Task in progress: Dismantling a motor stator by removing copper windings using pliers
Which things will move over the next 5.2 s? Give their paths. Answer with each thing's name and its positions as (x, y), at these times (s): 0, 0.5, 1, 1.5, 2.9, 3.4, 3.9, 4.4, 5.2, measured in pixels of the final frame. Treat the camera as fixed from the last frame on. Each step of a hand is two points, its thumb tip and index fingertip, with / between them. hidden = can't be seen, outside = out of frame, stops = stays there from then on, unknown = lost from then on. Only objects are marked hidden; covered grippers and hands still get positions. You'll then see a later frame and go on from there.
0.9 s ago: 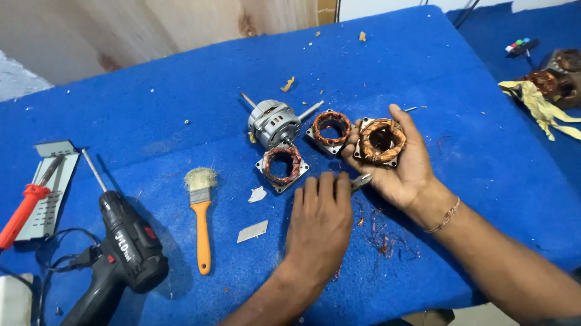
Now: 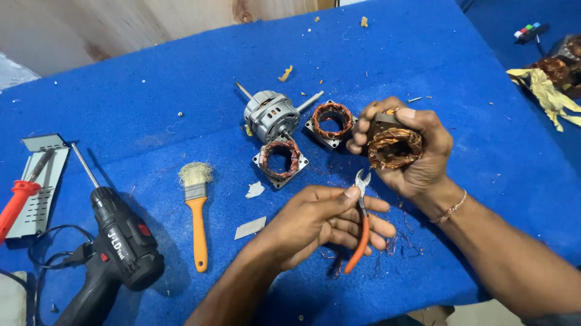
dark stator with copper windings: (393, 143) (386, 152) (387, 154) (387, 160) (390, 151) (391, 149) (411, 130) (387, 147) (383, 146)
orange-handled cutting pliers: (362, 214) (359, 222) (360, 221) (362, 226) (358, 201) (361, 188) (353, 203) (350, 196) (347, 192)
left hand: (359, 190)/(387, 212) (361, 198)/(383, 229) (361, 198)/(383, 228) (360, 197)/(387, 232) (372, 192)/(374, 222) (362, 198)/(352, 204) (372, 188)/(376, 215) (369, 186)/(375, 209) (367, 187)/(365, 204)
right hand: (403, 114)/(370, 116) (395, 129)/(364, 131) (396, 134)/(364, 135) (395, 142)/(364, 144) (403, 122)/(367, 129) (399, 119)/(366, 128) (418, 101)/(397, 105) (389, 117)/(366, 127) (387, 115)/(358, 123)

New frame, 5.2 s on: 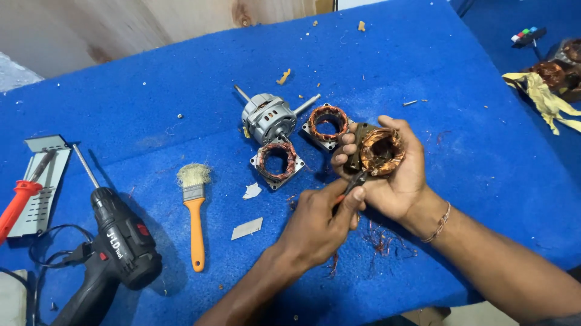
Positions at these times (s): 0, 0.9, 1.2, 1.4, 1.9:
dark stator with copper windings: (379, 150) (368, 153) (362, 152) (357, 153) (352, 160)
orange-handled cutting pliers: (343, 196) (359, 221) (350, 210) (344, 206) (341, 205)
left hand: (362, 191)/(361, 207) (376, 212)/(384, 228) (365, 199)/(376, 214) (357, 194)/(371, 209) (356, 193)/(369, 207)
right hand: (382, 120)/(354, 128) (384, 111)/(346, 129) (388, 112)/(342, 127) (382, 121)/(340, 126) (372, 140)/(332, 137)

